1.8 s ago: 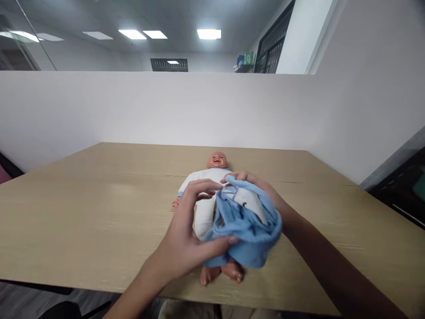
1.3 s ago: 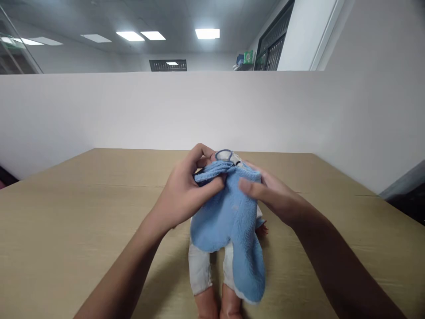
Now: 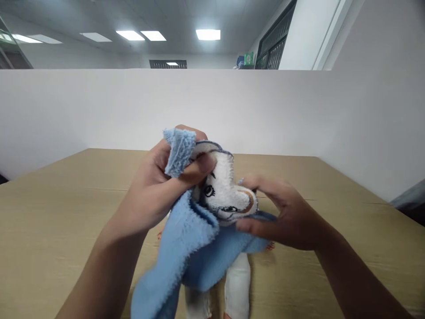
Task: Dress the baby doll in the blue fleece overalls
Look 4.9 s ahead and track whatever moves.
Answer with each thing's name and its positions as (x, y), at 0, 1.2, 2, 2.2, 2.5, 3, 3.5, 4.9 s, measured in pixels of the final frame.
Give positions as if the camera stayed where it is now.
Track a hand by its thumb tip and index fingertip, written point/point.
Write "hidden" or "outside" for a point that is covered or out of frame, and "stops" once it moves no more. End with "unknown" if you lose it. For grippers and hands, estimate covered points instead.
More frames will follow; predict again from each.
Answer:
blue fleece overalls: (199, 226) (218, 245) (226, 254) (225, 258) (237, 252) (238, 254) (239, 248) (240, 298)
left hand: (215, 164)/(205, 156) (211, 189)/(208, 177) (227, 169)/(221, 165) (238, 173)/(232, 168) (223, 215)/(228, 197) (213, 232)/(212, 223) (217, 207)/(221, 203) outside/(230, 276)
right hand: (237, 228)/(236, 197) (263, 253)/(247, 223) (271, 289)/(234, 228) (259, 288)/(229, 237) (256, 241)/(231, 212) (278, 292)/(226, 230) (304, 316)/(270, 280) (232, 274)/(227, 244)

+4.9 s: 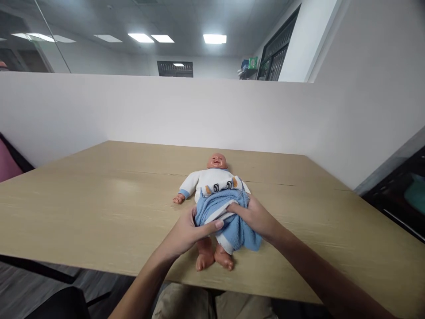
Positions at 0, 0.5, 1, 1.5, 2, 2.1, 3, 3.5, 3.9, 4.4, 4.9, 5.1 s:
blue fleece overalls: (226, 215) (215, 232) (214, 215) (208, 234) (209, 231) (208, 229) (213, 225) (219, 228) (224, 224) (225, 222) (225, 223) (222, 219)
left hand: (223, 217)/(221, 209) (206, 227)/(205, 220) (204, 213)/(204, 205) (200, 235)/(201, 229) (195, 224)/(191, 214) (193, 221)/(189, 212) (189, 219)/(189, 198) (216, 208)/(215, 204) (224, 212)/(227, 207) (217, 220)/(226, 220) (220, 215)/(228, 219) (212, 224)/(228, 222)
right hand: (222, 203)/(221, 195) (217, 229)/(220, 225) (216, 210)/(219, 208) (211, 231)/(211, 226) (213, 231)/(206, 217) (212, 229)/(206, 216) (224, 211)/(219, 206) (230, 210)/(223, 205) (236, 200)/(230, 199) (238, 202)/(233, 204) (245, 221)/(237, 225) (237, 202)/(230, 210)

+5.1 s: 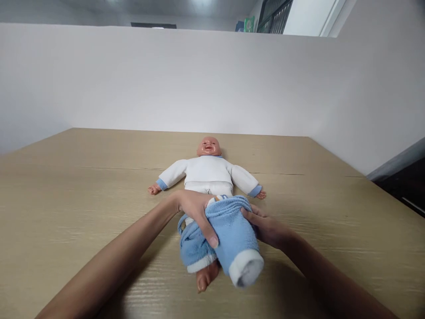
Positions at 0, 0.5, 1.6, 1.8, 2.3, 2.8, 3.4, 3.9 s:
blue fleece overalls: (222, 237) (221, 230) (229, 259) (229, 259) (225, 259) (222, 243) (218, 242) (213, 227)
left hand: (208, 254)/(231, 242) (216, 230)/(222, 226) (227, 257)/(232, 233) (228, 257)/(232, 231) (222, 267)/(232, 230) (221, 253)/(228, 221) (212, 263)/(215, 229) (195, 212)/(193, 207)
right hand: (241, 211)/(232, 218) (259, 231)/(238, 230) (247, 274)/(251, 256) (253, 273)/(254, 257) (241, 269)/(235, 252) (238, 257)/(243, 233) (243, 260)/(241, 237) (237, 208)/(234, 204)

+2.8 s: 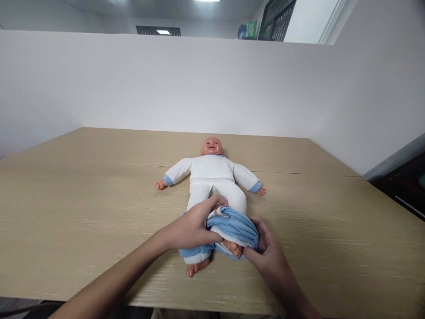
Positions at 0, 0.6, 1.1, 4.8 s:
blue fleece overalls: (224, 232) (221, 230) (216, 218) (212, 211)
baby doll in white clothes: (212, 182) (212, 182) (212, 182) (212, 194)
left hand: (223, 239)/(230, 212) (216, 248)/(218, 219) (200, 205)/(197, 201) (186, 188)/(193, 184)
right hand: (239, 245)/(243, 224) (243, 246)/(241, 227) (238, 202)/(236, 198) (235, 188)/(228, 181)

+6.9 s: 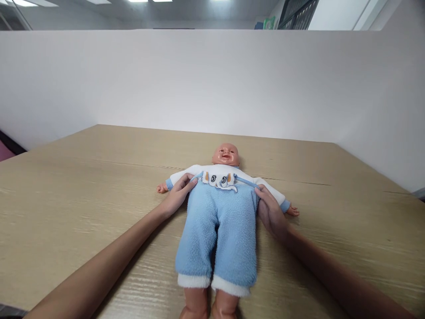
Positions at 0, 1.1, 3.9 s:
left hand: (197, 180)/(195, 185) (192, 182)/(192, 180) (213, 166)/(213, 166)
right hand: (255, 189)/(256, 194) (191, 176)/(186, 173) (212, 165)/(208, 169)

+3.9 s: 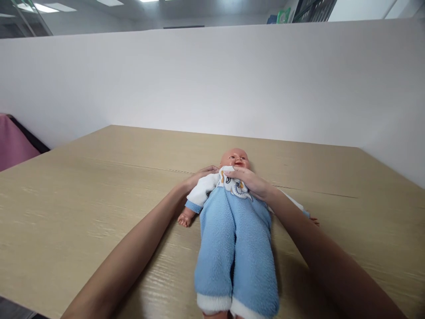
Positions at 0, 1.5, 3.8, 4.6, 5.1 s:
baby doll in white clothes: (235, 211) (232, 213) (228, 212) stops
left hand: (223, 171)/(222, 171) (269, 196)/(274, 190) (248, 178)/(249, 175) (239, 173)/(238, 163) (207, 193)/(206, 193)
right hand: (223, 173)/(218, 176) (278, 190)/(282, 176) (261, 194)/(261, 179) (289, 219)/(288, 205) (265, 214)/(258, 207)

